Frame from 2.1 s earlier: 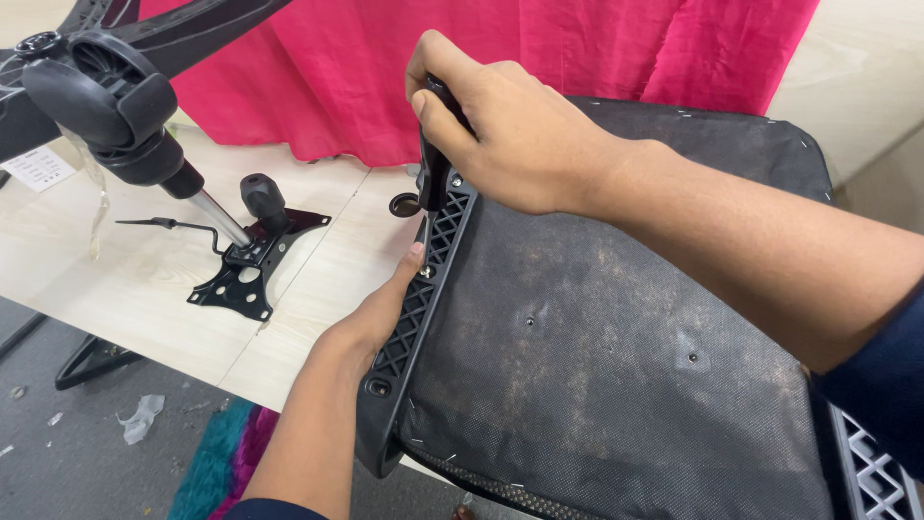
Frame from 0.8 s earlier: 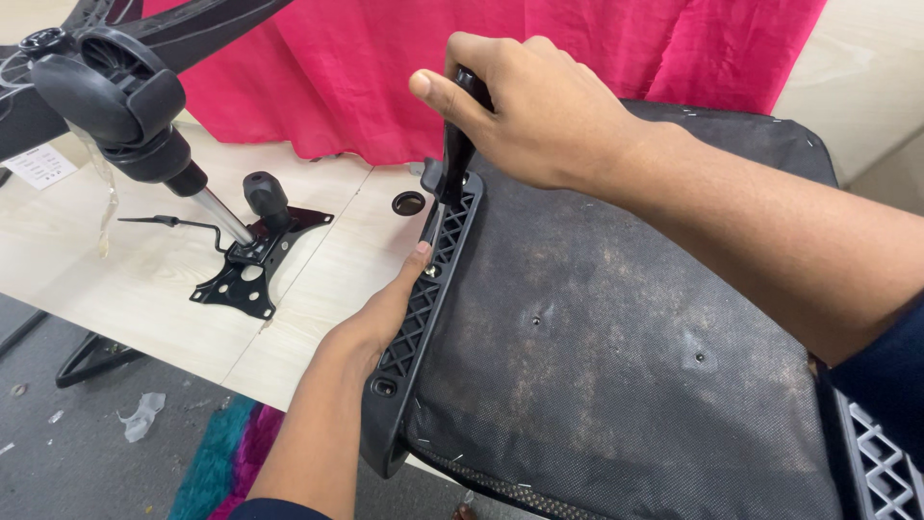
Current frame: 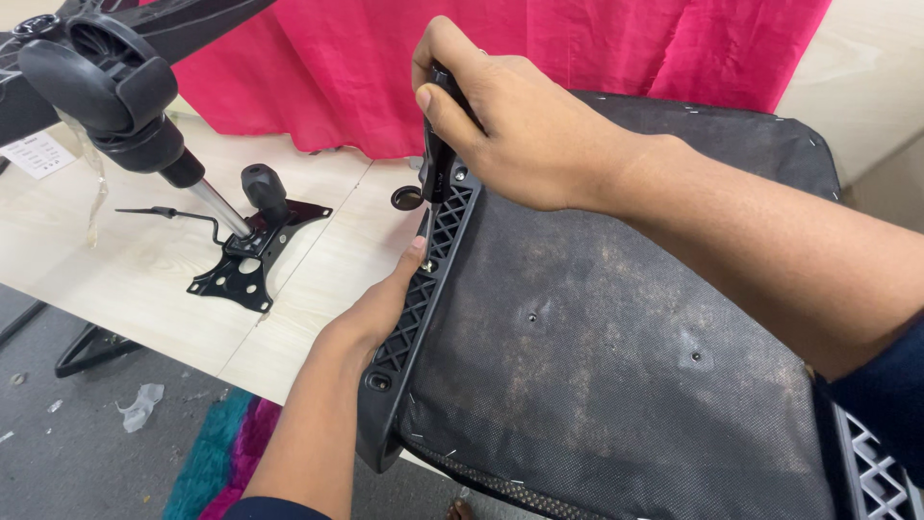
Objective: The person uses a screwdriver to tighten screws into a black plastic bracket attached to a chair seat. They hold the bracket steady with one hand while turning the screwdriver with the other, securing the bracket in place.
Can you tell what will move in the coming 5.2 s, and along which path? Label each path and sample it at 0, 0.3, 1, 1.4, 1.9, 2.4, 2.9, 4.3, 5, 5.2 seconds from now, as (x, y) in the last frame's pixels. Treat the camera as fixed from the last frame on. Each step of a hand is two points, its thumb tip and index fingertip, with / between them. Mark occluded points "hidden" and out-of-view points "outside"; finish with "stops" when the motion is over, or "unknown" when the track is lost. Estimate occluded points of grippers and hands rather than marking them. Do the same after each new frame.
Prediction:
black-handled screwdriver: (437, 168) (440, 168) (428, 171) (412, 175) (414, 171) (424, 172) (426, 171) (422, 174) (508, 169) (533, 196)
left hand: (419, 243)/(406, 272) (416, 250)/(403, 246) (432, 265)/(424, 242) (435, 258)/(426, 251) (436, 259)/(425, 257) (437, 262)/(427, 260) (437, 265)/(422, 259) (431, 269)/(422, 260) (427, 269)/(424, 256) (428, 266)/(424, 250)
right hand: (419, 91)/(423, 83) (409, 91)/(436, 86) (396, 102)/(405, 92) (362, 103)/(388, 106) (368, 96)/(397, 93) (381, 83)/(410, 88) (383, 85)/(412, 89) (401, 112)/(409, 97) (537, 83)/(545, 100) (552, 126)/(553, 144)

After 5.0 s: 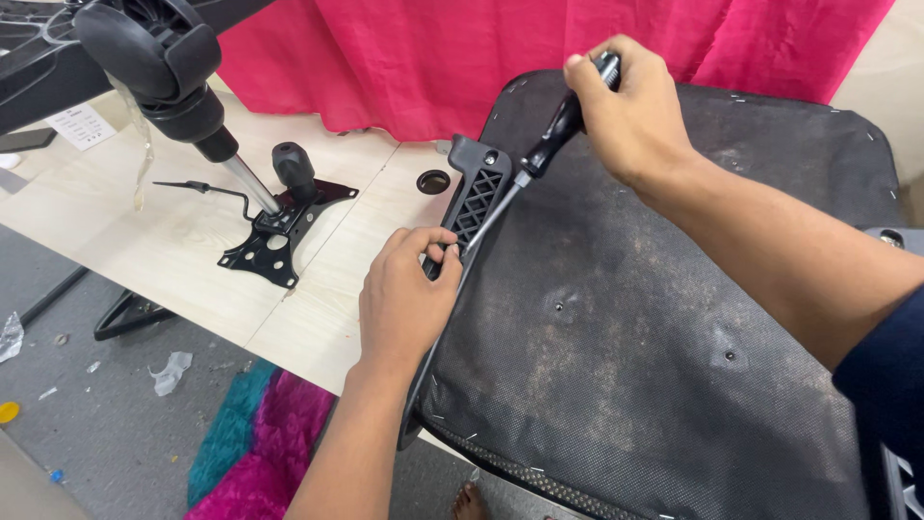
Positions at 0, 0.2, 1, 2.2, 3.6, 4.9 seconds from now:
black-handled screwdriver: (540, 156) (562, 186) (568, 216) (564, 226) stops
right hand: (576, 67)/(583, 85) (587, 113)/(586, 133) (572, 141)/(572, 163) (569, 150)/(575, 172) stops

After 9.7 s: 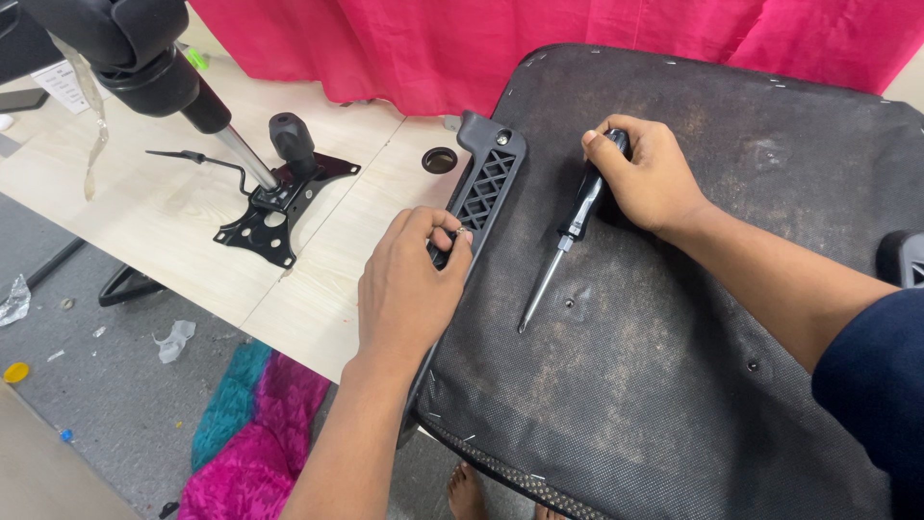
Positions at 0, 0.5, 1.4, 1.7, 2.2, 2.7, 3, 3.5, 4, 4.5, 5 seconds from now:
black-handled screwdriver: (576, 222) (576, 222) (575, 224) (574, 224) (574, 224) (574, 225) (575, 223) (580, 224) (559, 227) (564, 225) (590, 209)
long silver screw: (459, 231) (459, 231) (458, 232) (461, 232) (455, 232) (452, 232) (446, 234) (434, 222) (414, 228) (393, 283) (385, 301)
left hand: (466, 242)/(452, 237) (464, 242)/(455, 234) (466, 239)/(455, 236) (465, 245)/(455, 231) (466, 240)/(445, 240) (466, 236)/(442, 243) (461, 230)/(436, 245) (417, 217)/(433, 259) (404, 221)/(418, 238) (395, 287)/(396, 281) (389, 304)/(387, 303)
right hand: (586, 139)/(589, 164) (586, 138)/(589, 164) (586, 139)/(590, 164) (586, 140)/(589, 165) (586, 139)/(589, 165) (586, 140)/(589, 166) (585, 137)/(590, 165) (591, 138)/(593, 165) (559, 153)/(588, 156) (559, 152)/(599, 153) (594, 127)/(627, 134)

